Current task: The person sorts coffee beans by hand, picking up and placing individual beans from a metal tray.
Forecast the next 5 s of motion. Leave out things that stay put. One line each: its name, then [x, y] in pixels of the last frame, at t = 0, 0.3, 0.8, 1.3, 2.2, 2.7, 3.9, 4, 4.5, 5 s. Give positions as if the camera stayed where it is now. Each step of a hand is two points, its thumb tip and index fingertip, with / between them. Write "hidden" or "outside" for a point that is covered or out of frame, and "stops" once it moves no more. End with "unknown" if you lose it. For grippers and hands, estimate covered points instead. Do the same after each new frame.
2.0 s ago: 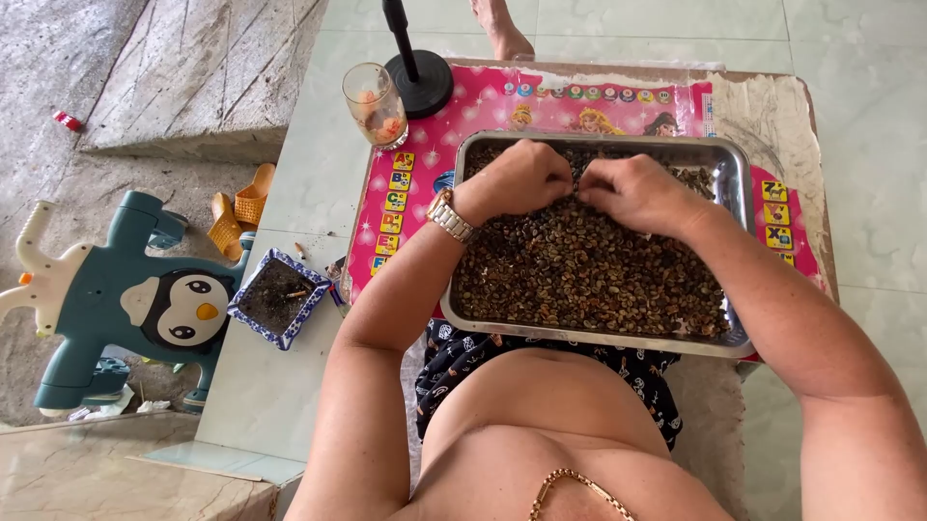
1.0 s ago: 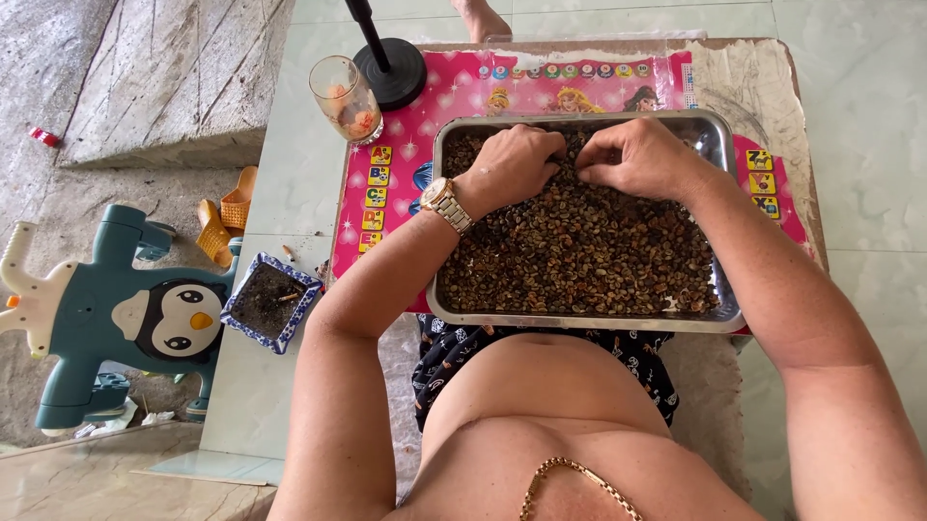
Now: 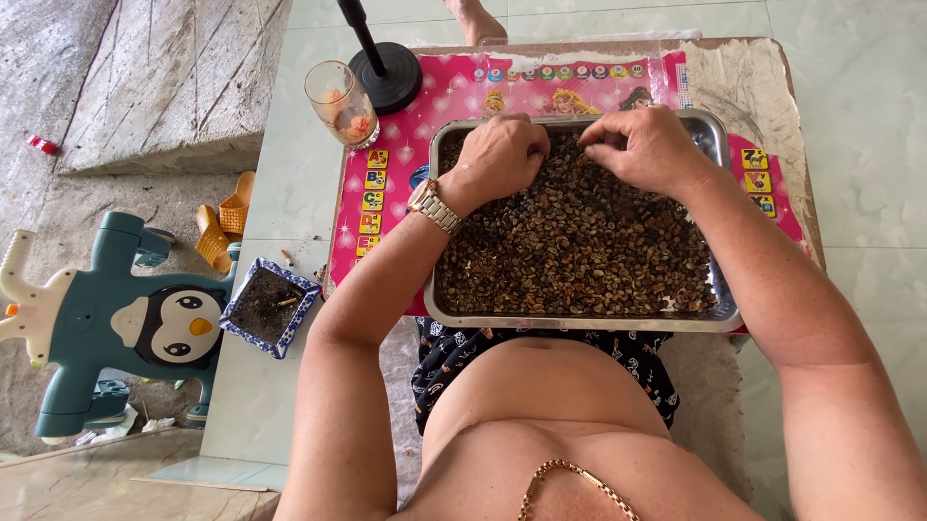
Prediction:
left hand: [538, 155]/[542, 156] [533, 173]/[537, 167] [535, 151]/[542, 150] [537, 160]/[537, 155] [519, 181]/[510, 170] [525, 168]/[528, 165] [538, 19]/[546, 25] [515, 38]/[526, 51] [497, 137]/[502, 135] [516, 224]/[526, 209]
right hand: [588, 151]/[586, 144] [579, 158]/[575, 144] [610, 123]/[600, 134] [578, 147]/[579, 139] [563, 168]/[569, 164] [570, 151]/[581, 173] [599, 63]/[601, 92] [576, 122]/[585, 140] [596, 50]/[581, 48] [583, 194]/[568, 179]

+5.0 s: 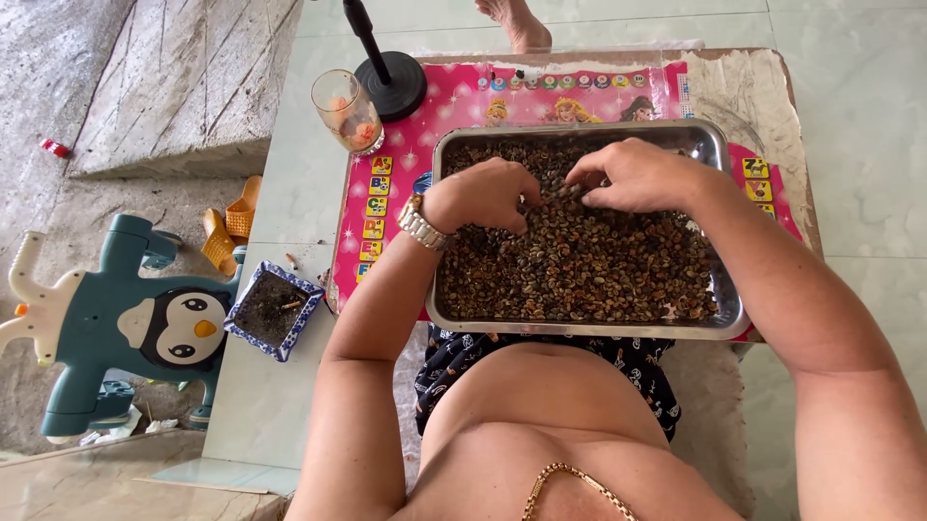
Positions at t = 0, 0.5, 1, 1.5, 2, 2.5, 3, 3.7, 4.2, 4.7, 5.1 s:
left hand: [521, 226]/[531, 211] [508, 151]/[522, 150] [506, 170]/[503, 171] [505, 172]/[523, 170] [531, 143]/[529, 147] [541, 145]/[548, 144] [552, 151]/[562, 140] [524, 169]/[531, 156] [532, 196]/[530, 179] [531, 205]/[531, 193] [529, 209]/[531, 205]
right hand: [588, 196]/[573, 182] [560, 151]/[558, 155] [559, 173]/[559, 170] [607, 92]/[591, 87] [577, 148]/[573, 142] [590, 143]/[584, 137] [590, 138]/[585, 133] [594, 147]/[597, 152] [581, 177]/[590, 178] [588, 181]/[599, 182] [603, 156]/[604, 160]

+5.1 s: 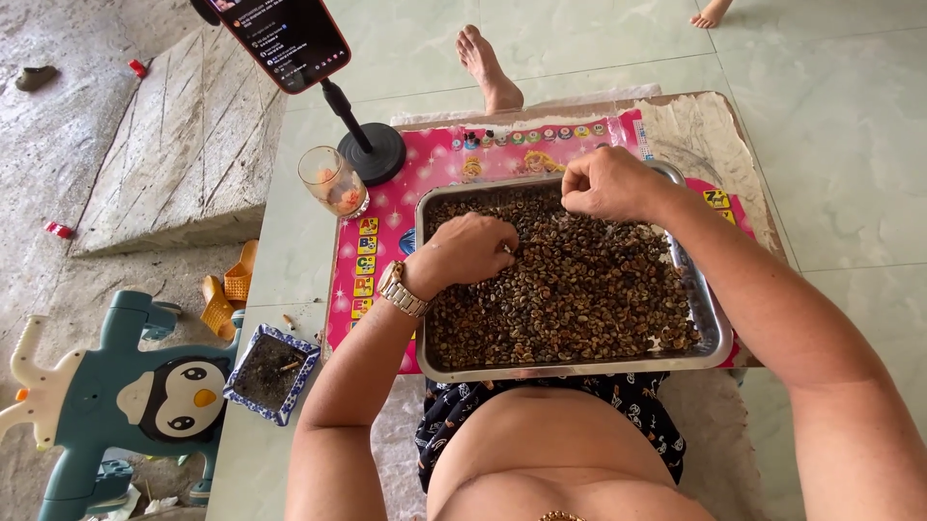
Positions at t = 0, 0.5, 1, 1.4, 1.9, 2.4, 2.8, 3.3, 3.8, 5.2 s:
left hand: [508, 256]/[510, 251] [514, 235]/[516, 225] [524, 252]/[519, 239] [517, 253]/[515, 256] [490, 197]/[500, 189] [507, 210]/[519, 199] [518, 229]/[522, 216] [502, 236]/[507, 227] [506, 243]/[505, 242] [519, 130]/[520, 149]
right hand: [574, 202]/[575, 205] [566, 187]/[559, 188] [558, 225]/[559, 206] [556, 249]/[541, 251] [568, 202]/[561, 203] [582, 181]/[570, 177] [577, 193]/[567, 182] [546, 187]/[533, 157] [560, 222]/[548, 221] [548, 216]/[549, 209]

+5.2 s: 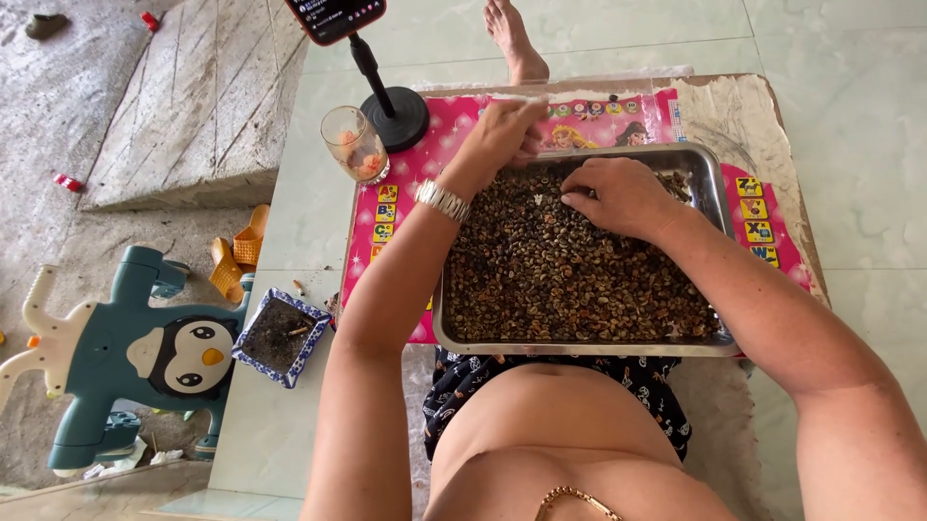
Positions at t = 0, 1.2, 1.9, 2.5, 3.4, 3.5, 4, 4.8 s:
left hand: [545, 105]/[544, 126] [540, 208]/[546, 194] [522, 199]/[535, 202] [523, 220]/[514, 227] [526, 224]/[525, 224] [529, 221]/[520, 228] [538, 198]/[535, 206] [531, 188]/[529, 181]
right hand: [568, 198]/[570, 191] [562, 208]/[563, 194] [566, 211]/[564, 204] [565, 219]/[565, 213] [563, 217]/[566, 212] [562, 213]/[565, 209] [561, 220]/[563, 215] [574, 164]/[566, 162]

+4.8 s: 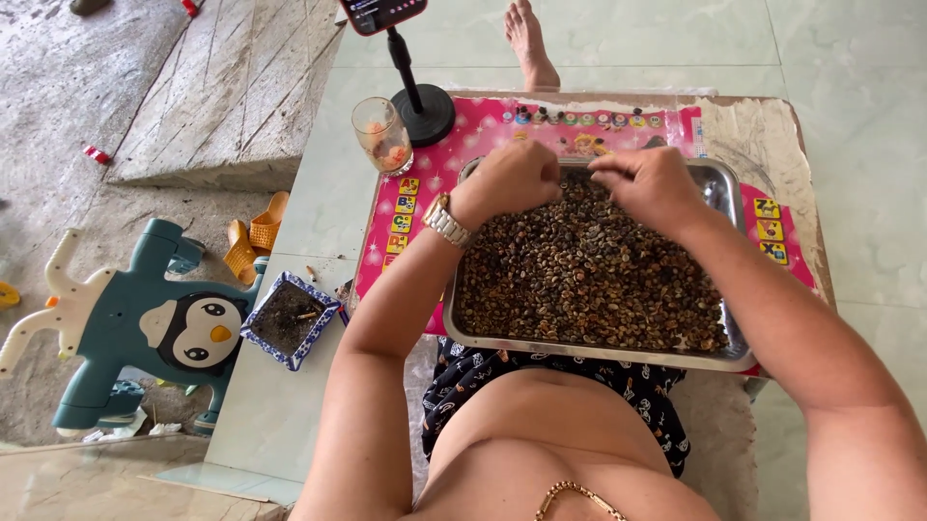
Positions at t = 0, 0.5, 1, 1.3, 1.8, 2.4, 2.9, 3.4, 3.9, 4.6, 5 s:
left hand: [555, 192]/[552, 186] [551, 225]/[551, 219] [542, 187]/[546, 186] [546, 227]/[544, 216] [549, 207]/[549, 201] [547, 208]/[545, 200] [548, 224]/[542, 220] [551, 216]/[547, 215] [533, 245]/[525, 236] [543, 163]/[547, 179] [556, 252]/[538, 251]
right hand: [598, 172]/[591, 170] [593, 181]/[587, 180] [569, 221]/[570, 215] [573, 212]/[573, 209] [582, 210]/[580, 204] [576, 225]/[577, 218] [566, 232]/[572, 220] [571, 219]/[572, 216] [565, 245]/[572, 232] [595, 196]/[577, 192] [573, 248]/[572, 247]

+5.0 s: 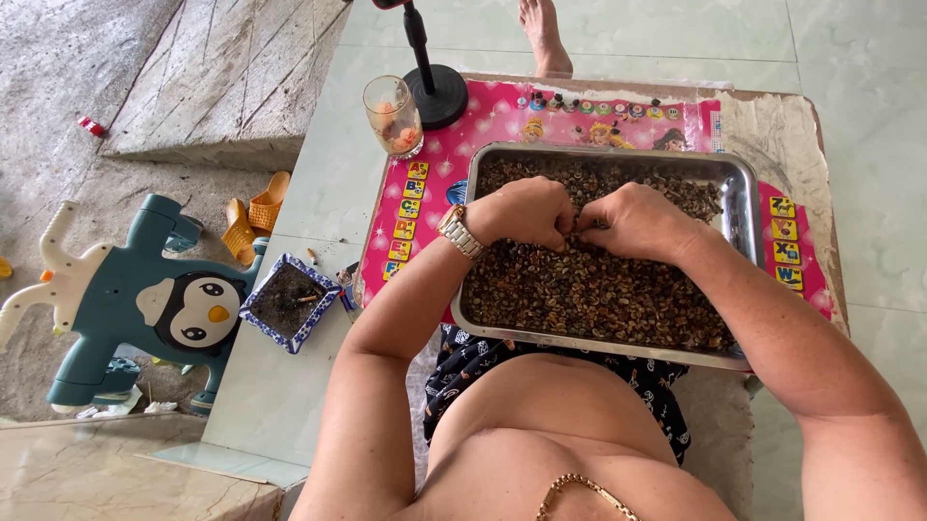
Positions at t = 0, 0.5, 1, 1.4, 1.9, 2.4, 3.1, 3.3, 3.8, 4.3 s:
left hand: [566, 240]/[549, 239] [565, 161]/[559, 166] [567, 199]/[568, 192] [563, 201]/[562, 200] [569, 169]/[558, 185] [552, 208]/[559, 203] [559, 200]/[570, 193] [560, 203]/[567, 198] [573, 154]/[556, 177] [578, 181]/[562, 197]
right hand: [583, 237]/[581, 236] [620, 170]/[615, 171] [595, 194]/[588, 186] [605, 182]/[597, 183] [616, 231]/[625, 223] [612, 212]/[607, 200] [607, 189]/[611, 189] [618, 166]/[619, 175] [632, 200]/[640, 198] [623, 221]/[635, 228]

